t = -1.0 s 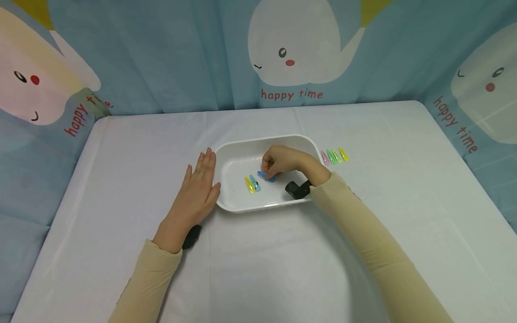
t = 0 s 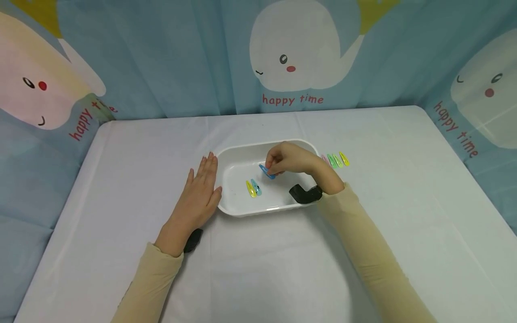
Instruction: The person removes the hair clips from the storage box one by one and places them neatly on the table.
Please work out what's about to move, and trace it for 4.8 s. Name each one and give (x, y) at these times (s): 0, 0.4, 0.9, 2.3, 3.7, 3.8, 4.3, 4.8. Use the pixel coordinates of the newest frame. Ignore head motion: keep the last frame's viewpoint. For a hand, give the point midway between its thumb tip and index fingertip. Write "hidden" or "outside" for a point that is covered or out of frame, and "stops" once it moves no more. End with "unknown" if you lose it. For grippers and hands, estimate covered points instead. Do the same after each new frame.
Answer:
blue hair clip: (267, 171) (271, 170) (274, 169) (288, 162) (306, 152) (308, 151) (314, 150) (319, 149)
right hand: (264, 172) (267, 171) (271, 170) (285, 162) (305, 151) (306, 151) (312, 150) (317, 148)

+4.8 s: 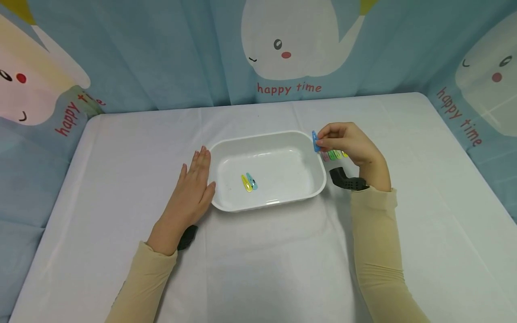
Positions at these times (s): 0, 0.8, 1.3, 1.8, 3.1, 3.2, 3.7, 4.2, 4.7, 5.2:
blue hair clip: (316, 142) (325, 139) (330, 139) (334, 138) (341, 139) (341, 140) (346, 142) (350, 146) stops
right hand: (314, 141) (324, 138) (328, 137) (333, 137) (340, 139) (341, 139) (345, 141) (348, 144) stops

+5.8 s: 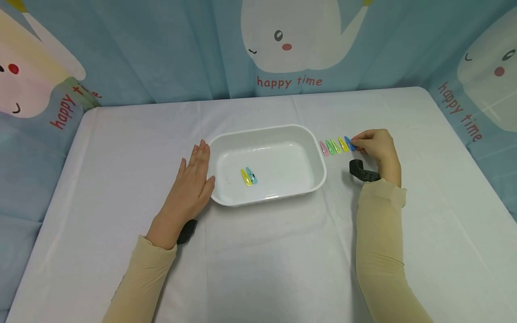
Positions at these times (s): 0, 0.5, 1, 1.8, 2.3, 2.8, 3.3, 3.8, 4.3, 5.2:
right hand: (349, 141) (354, 139) (352, 128) (326, 122) (300, 132) (284, 142) (269, 147) (250, 156) (244, 168) (247, 175)

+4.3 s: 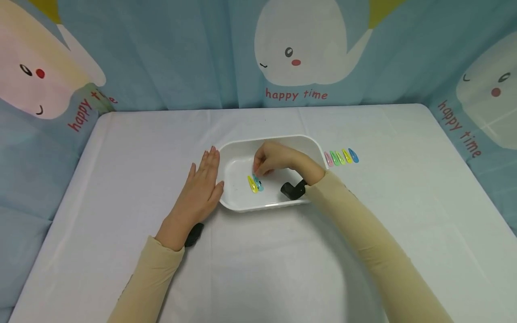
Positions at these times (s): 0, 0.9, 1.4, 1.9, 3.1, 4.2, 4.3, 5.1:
turquoise hair clip: (258, 182) (258, 183) (258, 184) (262, 181) (266, 163) (284, 157) (285, 155) (301, 148)
right hand: (252, 174) (255, 180) (254, 183) (256, 180) (261, 164) (279, 157) (281, 156) (298, 148)

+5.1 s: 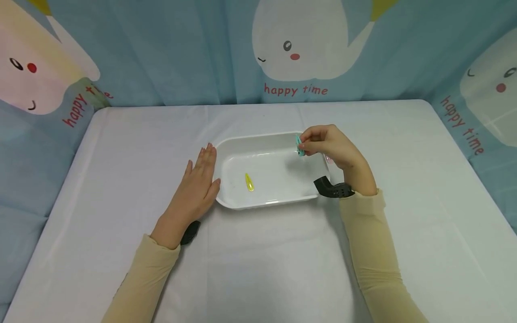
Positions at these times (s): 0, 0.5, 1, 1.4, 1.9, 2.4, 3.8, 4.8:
turquoise hair clip: (300, 145) (309, 142) (316, 141) (318, 141) (330, 139) (338, 138) (358, 143) (361, 151)
right hand: (296, 146) (306, 142) (313, 140) (316, 140) (327, 137) (335, 136) (355, 140) (358, 148)

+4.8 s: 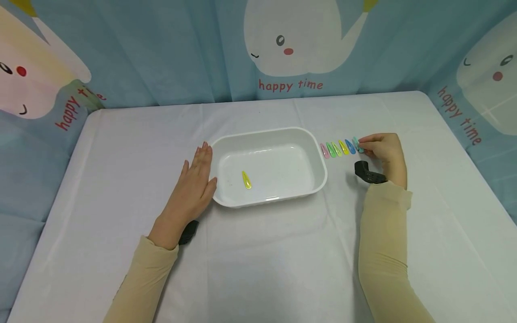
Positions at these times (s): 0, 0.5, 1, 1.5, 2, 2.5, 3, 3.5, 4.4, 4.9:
right hand: (355, 143) (357, 144) (356, 145) (359, 142) (353, 137) (337, 129) (314, 130) (291, 140) (250, 160) (238, 165)

